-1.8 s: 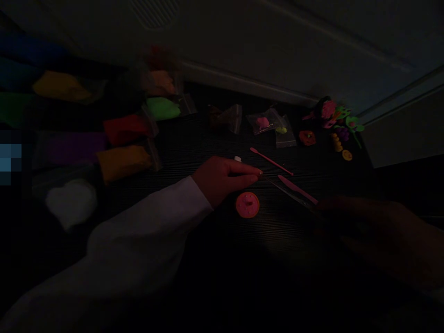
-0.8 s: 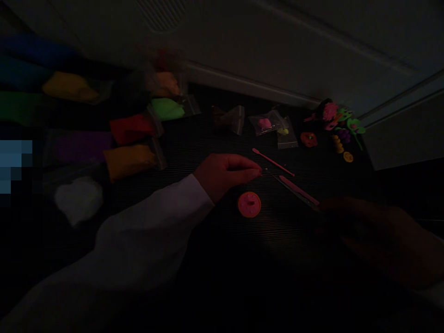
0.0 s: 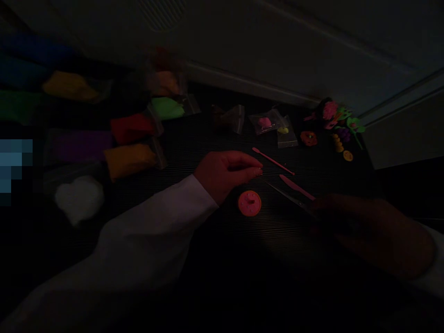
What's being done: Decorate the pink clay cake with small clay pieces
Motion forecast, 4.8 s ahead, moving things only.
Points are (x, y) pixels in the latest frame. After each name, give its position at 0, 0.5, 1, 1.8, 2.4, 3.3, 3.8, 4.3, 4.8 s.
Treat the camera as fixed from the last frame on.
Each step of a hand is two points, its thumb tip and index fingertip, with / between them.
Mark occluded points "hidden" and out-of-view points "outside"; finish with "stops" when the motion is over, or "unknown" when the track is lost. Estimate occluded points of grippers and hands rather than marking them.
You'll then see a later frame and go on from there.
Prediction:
metal scissors with dark handles: (307, 209) (304, 208) (327, 204) (322, 193) (319, 184) stops
tiny clay piece: (262, 168) (260, 167) (253, 157) (254, 156) (253, 158) hidden hidden hidden hidden
left hand: (262, 172)/(262, 169) (262, 169)/(260, 167) (255, 159)/(251, 158) (251, 159)/(252, 155) (250, 158)/(250, 155) (248, 158)/(249, 154) (250, 158)/(250, 155) stops
right hand: (321, 226)/(310, 211) (314, 231)/(309, 216) (343, 225)/(331, 205) (283, 183)/(281, 172) (258, 168)/(255, 161) (302, 148)/(294, 158) (310, 139)/(290, 156) (307, 135)/(297, 158) (300, 143)/(296, 161)

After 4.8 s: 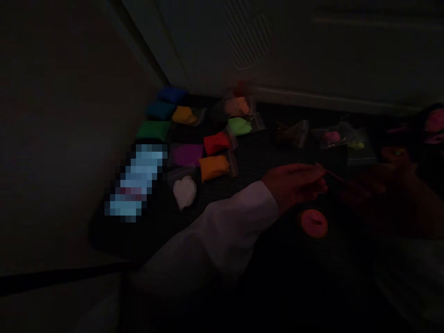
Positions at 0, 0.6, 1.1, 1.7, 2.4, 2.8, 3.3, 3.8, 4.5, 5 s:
left hand: (320, 172)/(326, 174) (317, 167)/(313, 172) (314, 170)/(315, 170) (313, 170)/(315, 171) (314, 169)/(315, 170) (315, 169)/(315, 170) (315, 167)/(316, 171) (315, 165)/(319, 172) (307, 164)/(317, 167) (311, 165)/(317, 170)
right hand: (390, 163)/(382, 184) (408, 161)/(385, 182) outside/(409, 172) outside/(408, 182) outside/(415, 171) (440, 159)/(402, 175) (347, 216)/(345, 213) (324, 232)/(322, 227) (335, 228)/(339, 223) (337, 244)/(329, 235)

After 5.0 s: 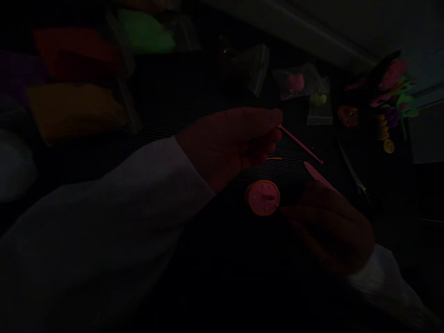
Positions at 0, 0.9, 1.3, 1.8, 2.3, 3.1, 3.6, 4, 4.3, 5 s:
pink clay cake: (264, 198) (264, 198) (264, 198) (264, 198) (264, 198) (291, 193) (277, 188) (264, 189) stops
left hand: (267, 115)/(276, 123) (267, 115)/(274, 125) (275, 114)/(274, 126) (273, 117)/(278, 126) (271, 104)/(272, 107) (270, 110)/(263, 104) (272, 100)/(263, 105) (266, 116)/(275, 107) (271, 120)/(277, 111) (279, 126)/(277, 131)
right hand: (289, 222)/(283, 214) (290, 220)/(282, 207) (289, 219)/(279, 204) (296, 217)/(284, 204) (268, 219)/(288, 163) (292, 225)/(317, 139) (278, 212)/(298, 138) (269, 207)/(275, 156) (302, 190)/(311, 139) (290, 145)/(292, 122)

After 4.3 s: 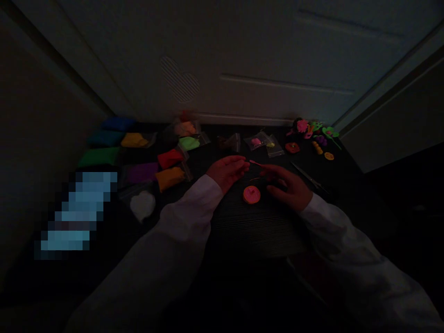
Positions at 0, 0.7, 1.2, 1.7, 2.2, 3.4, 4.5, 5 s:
tiny clay piece: hidden (247, 164) (252, 162) (262, 159) (263, 158) (258, 165) (252, 167) (254, 165)
left hand: (243, 162)/(243, 158) (246, 163)/(246, 165) (243, 157)/(247, 162) (239, 155)/(245, 162) (238, 154)/(244, 161) (237, 155)/(244, 161) (236, 155)/(251, 163) (238, 154)/(253, 163)
right hand: (267, 188)/(260, 165) (250, 169)/(248, 162) (257, 165)/(255, 162) (263, 159)/(263, 159) (264, 159)/(262, 157) (258, 166)/(261, 163) (254, 169)/(252, 165) (254, 169)/(255, 165)

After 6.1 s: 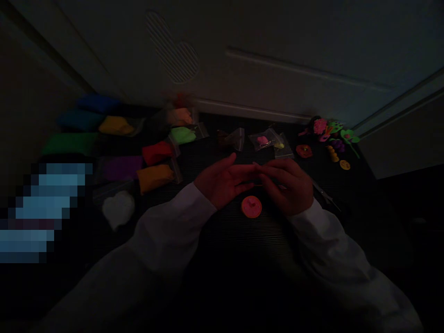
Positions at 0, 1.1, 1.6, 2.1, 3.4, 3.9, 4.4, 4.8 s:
right hand: (265, 179)/(257, 169) (265, 174)/(259, 167) (267, 177)/(266, 172) (260, 219)/(258, 215) (264, 228)/(257, 221) (263, 226)/(254, 218) (262, 226)/(252, 216) (261, 225)/(250, 213)

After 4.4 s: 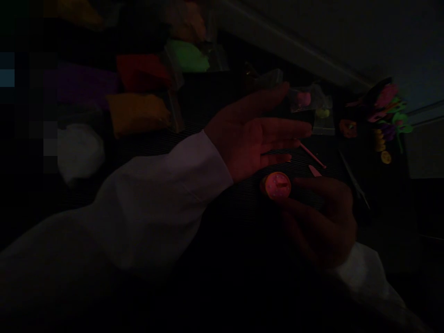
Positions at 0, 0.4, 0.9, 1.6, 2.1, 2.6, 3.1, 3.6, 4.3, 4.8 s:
small white clay ball: hidden hidden hidden hidden hidden (273, 134) (273, 137) (292, 140) stops
left hand: (280, 91)/(310, 121) (284, 83)/(312, 116) (284, 83)/(312, 116) (290, 88)/(311, 133) (283, 87)/(312, 126) (281, 85)/(282, 86) (275, 142)/(270, 137) (291, 141)/(279, 143) (289, 141)/(280, 145) (289, 137)/(279, 140)
right hand: (286, 212)/(280, 199) (284, 210)/(278, 194) (286, 211)/(278, 194) (284, 209)/(278, 193) (289, 210)/(285, 192) (312, 199)/(311, 186) (311, 141)/(300, 135) (292, 148)/(286, 139) (291, 149)/(287, 139) (329, 135)/(323, 132)

